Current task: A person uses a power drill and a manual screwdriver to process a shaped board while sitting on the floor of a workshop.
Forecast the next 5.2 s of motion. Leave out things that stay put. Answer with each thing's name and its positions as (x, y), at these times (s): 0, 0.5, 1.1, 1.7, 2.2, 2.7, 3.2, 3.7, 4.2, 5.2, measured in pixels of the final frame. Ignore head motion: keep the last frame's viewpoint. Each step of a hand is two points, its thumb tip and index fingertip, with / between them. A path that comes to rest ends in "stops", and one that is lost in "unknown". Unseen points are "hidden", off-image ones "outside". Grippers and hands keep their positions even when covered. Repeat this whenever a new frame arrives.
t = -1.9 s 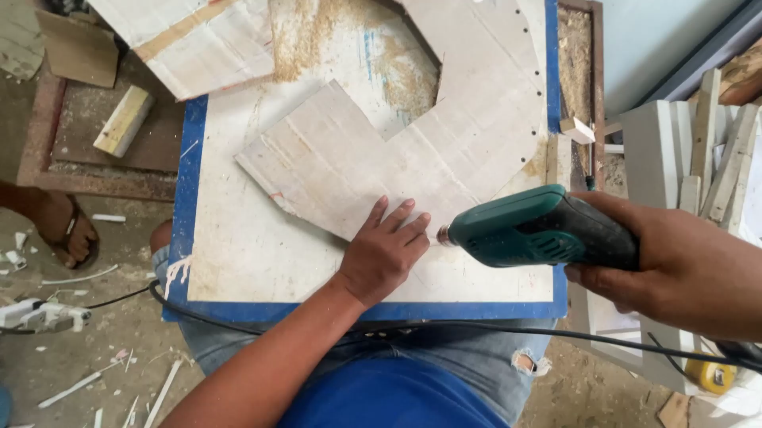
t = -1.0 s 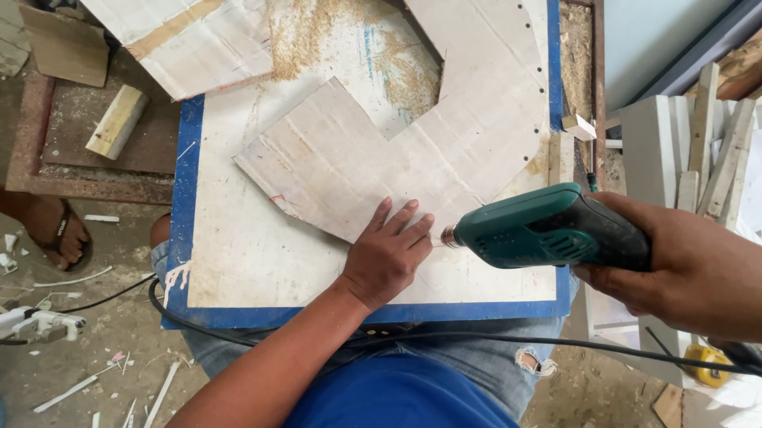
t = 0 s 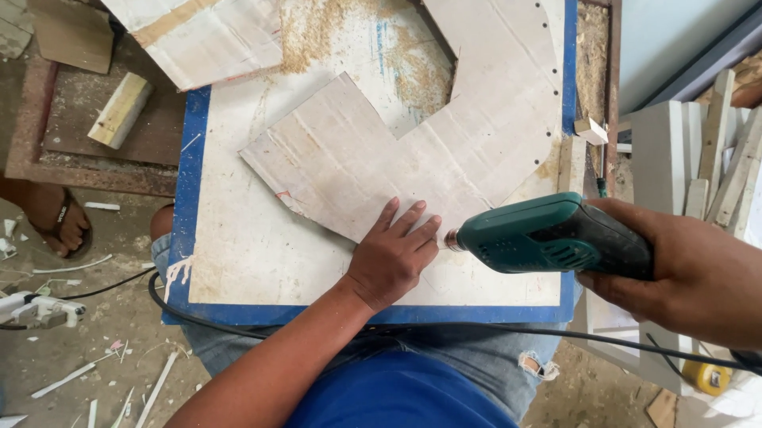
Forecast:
teal power drill: (550, 238) (549, 237) (541, 240) (599, 238) (556, 261) (586, 289) (547, 271) (530, 251) (516, 248) (472, 242)
left hand: (427, 241)/(429, 244) (429, 243)/(430, 244) (426, 240)/(429, 243) (426, 249)/(423, 241) (412, 249)/(419, 246) (385, 262)/(409, 238) (391, 255)/(393, 244) stops
right hand: (598, 295)/(575, 237) (596, 295)/(570, 235) (581, 291)/(557, 250) (621, 304)/(619, 252) (569, 309)/(551, 274) (603, 347)/(588, 290) (586, 337)/(574, 306) (591, 319)/(560, 248) (582, 310)/(547, 259) (534, 295)/(482, 219)

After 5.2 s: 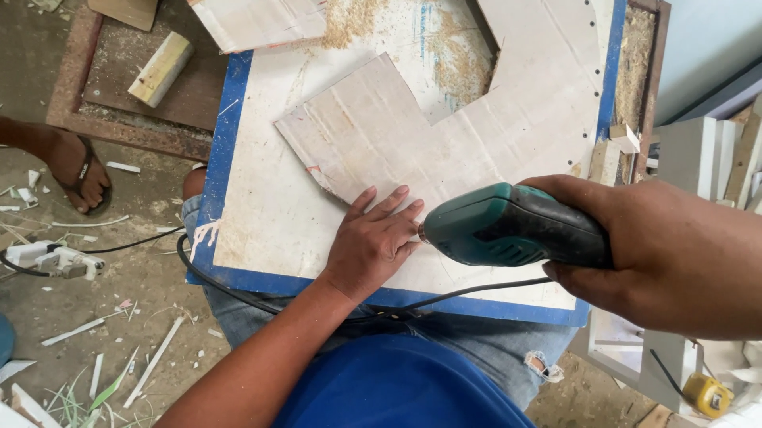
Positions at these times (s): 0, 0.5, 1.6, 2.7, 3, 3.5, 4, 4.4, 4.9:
teal power drill: (506, 226) (518, 234) (530, 143) (524, 155) (524, 155) (520, 145) (653, 153) (583, 230) (551, 228)
right hand: (563, 285)/(515, 205) (567, 294)/(528, 216) (518, 192)/(552, 141) (452, 233)/(448, 221) (453, 232)/(448, 219) (491, 212)/(549, 149) (689, 196)/(682, 165) (627, 301)/(615, 252) (603, 296)/(581, 248)

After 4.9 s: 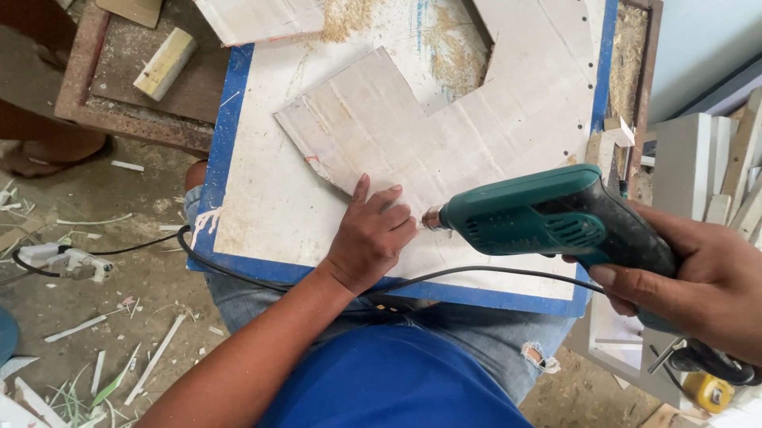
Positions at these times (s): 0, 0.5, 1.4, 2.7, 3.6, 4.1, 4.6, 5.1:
teal power drill: (548, 218) (508, 204) (503, 207) (498, 214) (686, 118) (602, 49) (577, 51) (584, 51)
left hand: (409, 222)/(406, 228) (408, 234)/(409, 204) (408, 232)/(410, 202) (408, 233)/(411, 203) (407, 231)/(408, 204) (415, 226)/(409, 204) (421, 230)/(411, 207) (425, 227)/(414, 201)
right hand: (599, 284)/(578, 238) (570, 266)/(518, 180) (564, 267)/(514, 183) (554, 270)/(501, 193) (729, 165)/(702, 120) (644, 76)/(596, 74) (612, 73)/(582, 91) (454, 227)/(443, 218)

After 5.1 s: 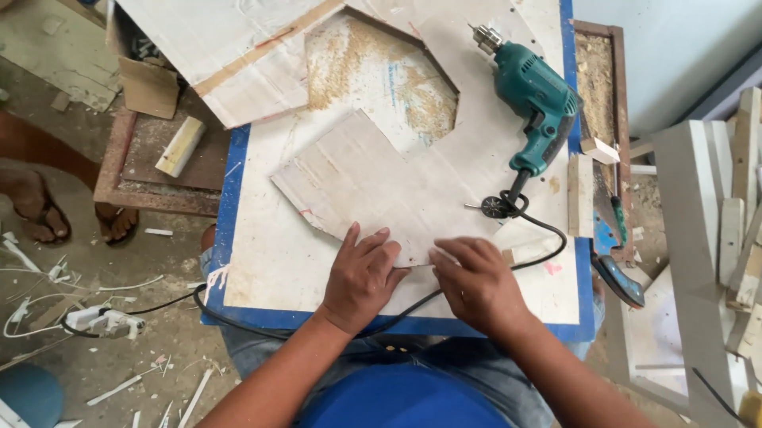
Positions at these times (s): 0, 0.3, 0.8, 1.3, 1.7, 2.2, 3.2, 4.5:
cardboard box of screws and wall plugs: (148, 59) (148, 59) (147, 55) (153, 58) (155, 96) (160, 98) (152, 115) (152, 115)
left hand: (413, 268)/(398, 246) (381, 251)/(371, 227) (150, 97)/(147, 67) (155, 95)/(153, 86) (163, 160)/(145, 131) (143, 122)/(141, 124) (443, 251)/(431, 222) (422, 271)/(432, 264)
right hand: (437, 265)/(425, 258) (433, 279)/(426, 261) (439, 288)/(429, 263) (440, 281)/(429, 260) (442, 283)/(428, 262) (444, 288)/(426, 259) (443, 259)/(436, 253) (459, 253)/(463, 257)

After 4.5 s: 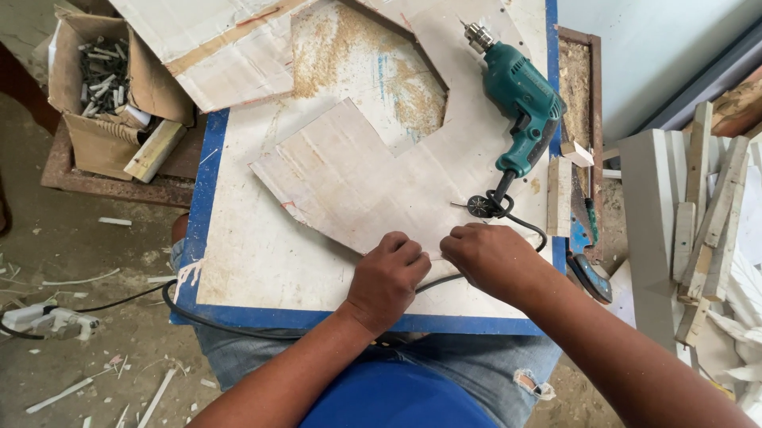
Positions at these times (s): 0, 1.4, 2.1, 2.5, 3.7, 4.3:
green-handled screwdriver: (591, 207) (591, 207) (591, 207) (589, 211) (632, 265) (559, 255)
small dark screw: (437, 258) (431, 258) (452, 250) stops
left hand: (412, 270)/(423, 263) (419, 258)/(421, 265) (425, 263)/(444, 255) (425, 265)/(439, 252) (430, 265)/(446, 249) (428, 263)/(444, 246)
right hand: (451, 252)/(455, 256) (446, 255)/(441, 254) (611, 219)/(614, 220) (587, 204)/(598, 212) (632, 292)/(690, 255) (561, 276)/(593, 260)

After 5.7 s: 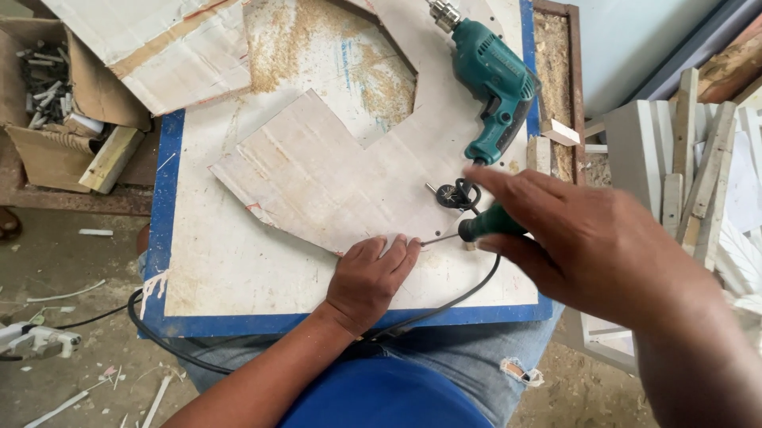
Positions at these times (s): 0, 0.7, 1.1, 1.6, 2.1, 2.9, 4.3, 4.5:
green-handled screwdriver: (479, 227) (462, 223) (463, 226) (470, 238) (478, 231) (486, 233) (484, 241) (480, 232)
left hand: (399, 255)/(415, 238) (400, 254)/(413, 237) (415, 246)/(407, 252) (405, 253)/(411, 246) (392, 267)/(415, 247) (401, 256)/(422, 243) stops
right hand: (488, 240)/(470, 171) (477, 239)/(445, 176) (463, 254)/(440, 192) (479, 259)/(454, 207) (481, 247)/(482, 200) (481, 249)/(498, 202) (494, 269)/(521, 220) (513, 252)/(502, 198)

